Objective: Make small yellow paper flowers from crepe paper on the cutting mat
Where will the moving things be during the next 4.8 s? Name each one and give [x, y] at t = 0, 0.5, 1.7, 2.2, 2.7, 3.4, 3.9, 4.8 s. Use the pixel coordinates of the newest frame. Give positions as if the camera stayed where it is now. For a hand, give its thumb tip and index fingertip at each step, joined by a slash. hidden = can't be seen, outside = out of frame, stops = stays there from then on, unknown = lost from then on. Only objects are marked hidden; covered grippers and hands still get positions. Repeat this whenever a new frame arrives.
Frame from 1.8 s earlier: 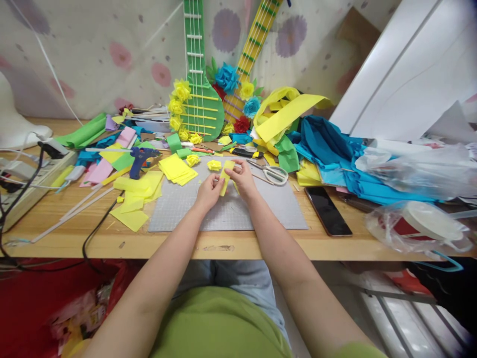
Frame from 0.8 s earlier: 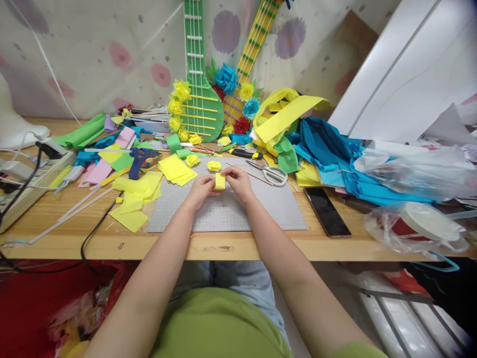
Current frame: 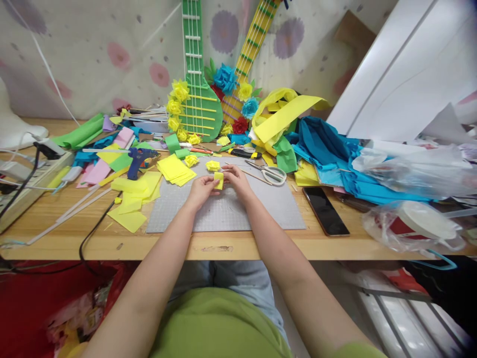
white-handled scissors: [269, 174] [269, 174] [269, 174] [269, 174] [264, 171] [264, 167] [234, 171] [223, 180]
small folded yellow crepe paper piece: [218, 181] [220, 181] [222, 180] [215, 170] [206, 168] [209, 169] [209, 170] [204, 172]
yellow crepe paper strip with rounded tip: [218, 181] [220, 182] [224, 180] [235, 183] [238, 183] [238, 183] [238, 183] hidden
left hand: [222, 180]/[219, 180] [224, 182]/[220, 183] [226, 184]/[220, 180] [218, 171]/[216, 173] [207, 171]/[207, 173] [211, 173]/[207, 174] [212, 173]/[207, 174] [207, 175]/[204, 174]
right hand: [223, 173]/[222, 169] [220, 175]/[223, 170] [223, 171]/[227, 171] [232, 167]/[235, 162] [274, 176]/[272, 170] [267, 172]/[269, 164] [226, 170]/[235, 167] [219, 185]/[224, 184]

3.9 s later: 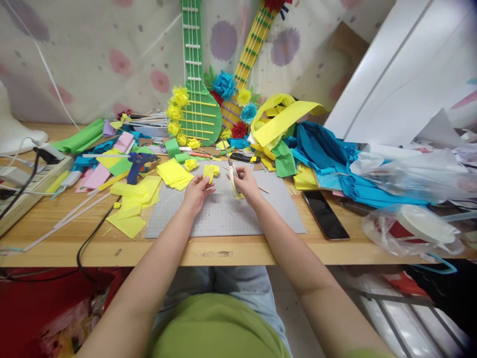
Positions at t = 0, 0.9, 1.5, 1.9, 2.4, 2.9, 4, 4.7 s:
white-handled scissors: [233, 175] [223, 184] [223, 182] [224, 184] [223, 185] [223, 186] [228, 178] [233, 176]
small folded yellow crepe paper piece: [209, 174] [204, 176] [201, 175] [200, 177] [202, 179] [203, 179] [212, 186] [212, 182]
left hand: [212, 178]/[207, 178] [206, 179]/[203, 178] [202, 179]/[199, 178] [202, 180]/[196, 180] [205, 181]/[198, 181] [205, 182]/[199, 182] [216, 189]/[212, 187] [216, 184]/[213, 183]
right hand: [226, 174]/[234, 171] [219, 189]/[224, 188] [219, 187]/[228, 185] [218, 192]/[227, 187] [217, 194]/[226, 188] [218, 193]/[229, 192] [217, 186]/[225, 180] [219, 182]/[227, 178]

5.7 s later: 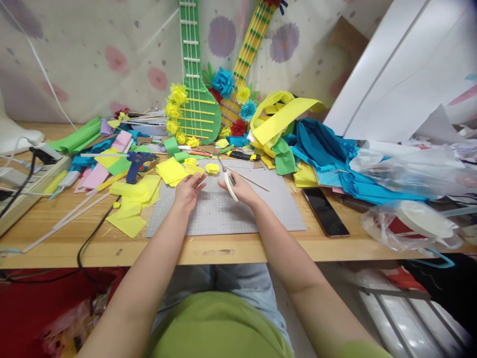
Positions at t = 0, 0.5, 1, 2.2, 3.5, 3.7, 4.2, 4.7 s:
white-handled scissors: [227, 179] [223, 186] [221, 187] [228, 187] [232, 187] [234, 185] [227, 181] [227, 181]
small folded yellow crepe paper piece: [198, 174] [195, 171] [199, 172] [202, 175] [208, 179] [209, 180] [212, 182] [212, 185]
left hand: [201, 173]/[199, 173] [197, 172]/[195, 170] [204, 174]/[201, 172] [207, 177]/[204, 179] [213, 183]/[210, 183] [214, 184]/[211, 185] [217, 186]/[217, 181] [218, 187]/[217, 187]
right hand: [218, 184]/[226, 182] [216, 195]/[226, 193] [214, 194]/[223, 193] [222, 194]/[231, 195] [226, 195]/[235, 194] [228, 194]/[236, 193] [217, 181]/[215, 185] [219, 188]/[220, 187]

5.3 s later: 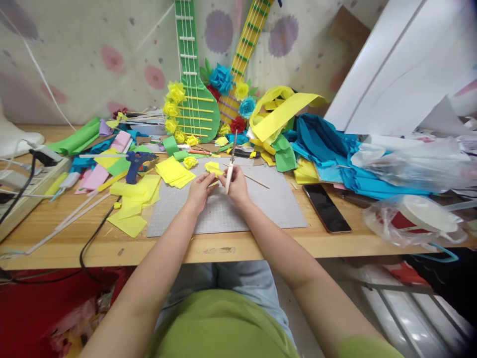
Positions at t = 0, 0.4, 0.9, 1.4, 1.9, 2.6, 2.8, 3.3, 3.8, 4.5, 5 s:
white-handled scissors: [230, 170] [225, 170] [220, 186] [221, 185] [222, 185] [222, 186] [223, 186] [226, 185] stops
small folded yellow crepe paper piece: [217, 181] [208, 175] [196, 169] [200, 172] [201, 171] [200, 171] [201, 171] [202, 173] [202, 174] [210, 180] [209, 180]
left hand: [215, 174]/[215, 175] [208, 171]/[205, 174] [193, 168]/[192, 167] [200, 171]/[199, 172] [199, 170]/[198, 171] [197, 170]/[195, 171] [200, 171]/[198, 171] [201, 172]/[199, 174] [203, 173]/[201, 175] [210, 178]/[208, 179] [211, 179]/[208, 181]
right hand: [218, 176]/[226, 172] [220, 176]/[227, 174] [213, 197]/[221, 191] [215, 193]/[223, 190] [215, 193]/[224, 191] [217, 196]/[225, 191] [217, 195]/[226, 191] [221, 194]/[230, 191] [225, 194]/[234, 191] stops

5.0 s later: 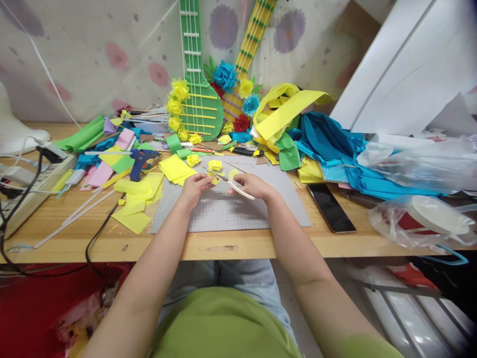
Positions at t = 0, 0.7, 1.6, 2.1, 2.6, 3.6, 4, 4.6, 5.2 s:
white-handled scissors: [232, 183] [243, 172] [248, 170] [251, 169] [249, 169] [256, 166] [256, 166] [257, 165] [253, 168]
small folded yellow crepe paper piece: [212, 178] [212, 177] [188, 192] [193, 186] [196, 182] [193, 182] stops
thin yellow paper trimmings: [217, 180] [217, 180] [217, 180] [217, 180] [217, 180] [217, 180] [224, 177] [193, 166] hidden
left hand: [214, 177]/[211, 179] [213, 177]/[210, 178] [191, 193]/[187, 186] [193, 185]/[191, 186] [192, 182]/[192, 181] [206, 181]/[203, 179] [219, 181]/[216, 174] [187, 171]/[189, 169] [141, 171]/[142, 168]
right hand: [228, 192]/[237, 189] [235, 171]/[243, 176] unknown

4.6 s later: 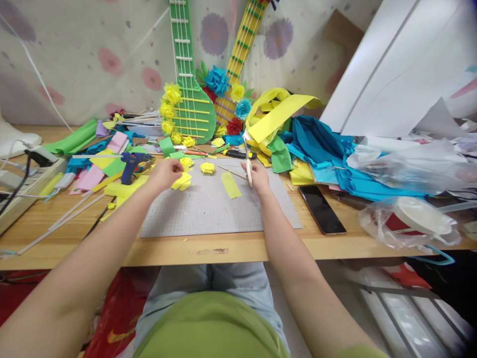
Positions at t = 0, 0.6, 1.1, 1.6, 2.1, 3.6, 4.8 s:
white-handled scissors: [248, 168] [244, 171] [245, 170] [248, 169] [257, 168] [263, 173] [263, 173]
yellow crepe paper strip with rounded tip: [230, 185] [230, 185] [230, 185] [230, 185] [230, 185] [214, 191] [216, 186]
rectangular yellow crepe paper sheet: [134, 188] [134, 188] [134, 188] [134, 188] [135, 193] [125, 199] [131, 160]
left hand: [179, 174]/[182, 172] [133, 174]/[135, 171] [132, 171]/[134, 166] [138, 191]/[136, 184] [147, 190]/[144, 171] [142, 179]/[139, 177] [129, 152]/[130, 147]
right hand: [242, 163]/[246, 175] [238, 167]/[244, 178] [238, 167]/[244, 177] [245, 172]/[251, 173] [260, 174]/[264, 172] [219, 188]/[218, 177] [220, 181]/[220, 183]

